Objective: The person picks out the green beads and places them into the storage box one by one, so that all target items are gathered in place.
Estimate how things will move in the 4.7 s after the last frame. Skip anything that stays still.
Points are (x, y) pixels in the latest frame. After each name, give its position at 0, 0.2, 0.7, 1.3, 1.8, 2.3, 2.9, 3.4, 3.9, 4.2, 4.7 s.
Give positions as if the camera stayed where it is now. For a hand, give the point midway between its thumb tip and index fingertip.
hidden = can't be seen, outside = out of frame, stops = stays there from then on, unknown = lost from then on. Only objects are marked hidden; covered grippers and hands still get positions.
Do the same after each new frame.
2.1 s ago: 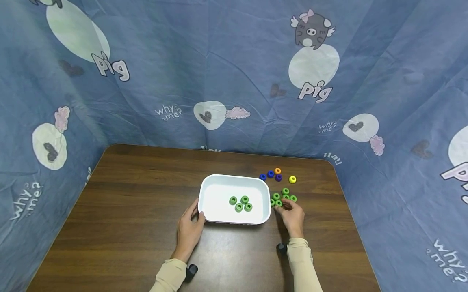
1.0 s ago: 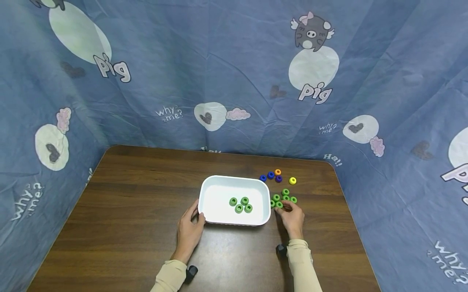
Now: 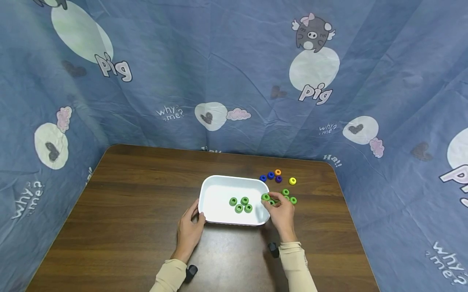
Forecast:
green bead: (265, 197) (254, 198) (233, 204) (229, 207) stops
right hand: (258, 197) (247, 198) (225, 204) (221, 208) (222, 209) (222, 203) (268, 193) (288, 198) stops

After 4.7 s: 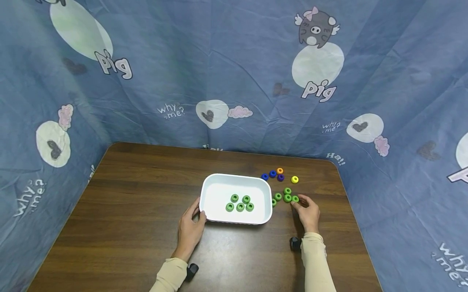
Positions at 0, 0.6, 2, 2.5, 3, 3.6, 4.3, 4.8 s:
green bead: (295, 199) (295, 199) (279, 194) (252, 191) (236, 192) (232, 195) (225, 198) (227, 198)
right hand: (288, 198) (288, 199) (271, 193) (244, 190) (228, 191) (223, 194) (218, 197) (219, 198)

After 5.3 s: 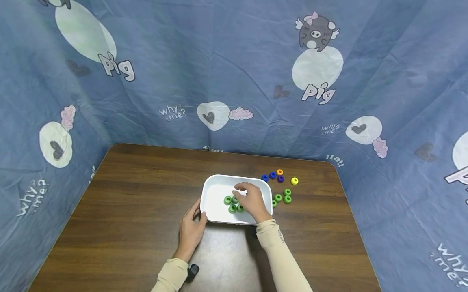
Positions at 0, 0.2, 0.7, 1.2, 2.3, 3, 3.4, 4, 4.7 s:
green bead: (274, 203) (274, 203) (274, 203) (274, 203) (273, 203) (276, 201) (286, 198) (287, 190) (252, 192)
right hand: (227, 189) (243, 184) (268, 194) (268, 200) (265, 201) (267, 200) (279, 197) (279, 189) (242, 191)

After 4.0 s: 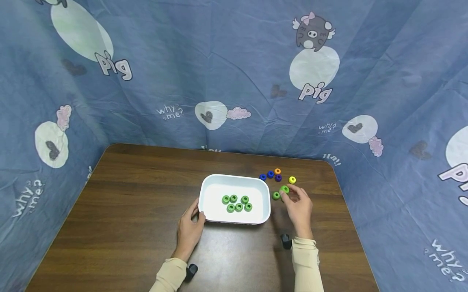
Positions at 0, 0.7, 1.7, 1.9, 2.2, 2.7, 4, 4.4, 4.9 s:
green bead: (284, 189) (249, 191) (223, 206) stops
right hand: (276, 188) (240, 190) (216, 207) (215, 208) (217, 207) (219, 202) (280, 196) stops

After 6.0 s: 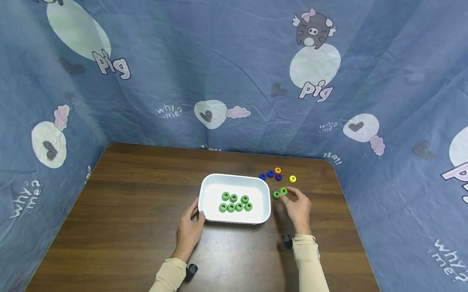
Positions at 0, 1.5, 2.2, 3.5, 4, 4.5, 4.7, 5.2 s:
green bead: (283, 191) (215, 205) stops
right hand: (275, 190) (208, 204) (208, 207) (258, 183) (271, 190) (269, 193) stops

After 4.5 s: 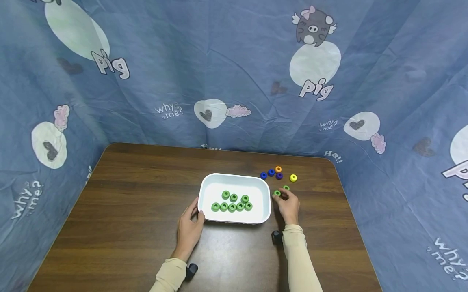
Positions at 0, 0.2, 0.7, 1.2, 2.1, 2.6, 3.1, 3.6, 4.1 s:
green bead: (277, 193) (277, 193) (277, 194) (279, 191) (260, 186) (241, 187) (226, 188) (217, 192) (217, 192)
right hand: (269, 192) (269, 192) (269, 192) (271, 190) (252, 184) (233, 186) (218, 187) (209, 190) (210, 190)

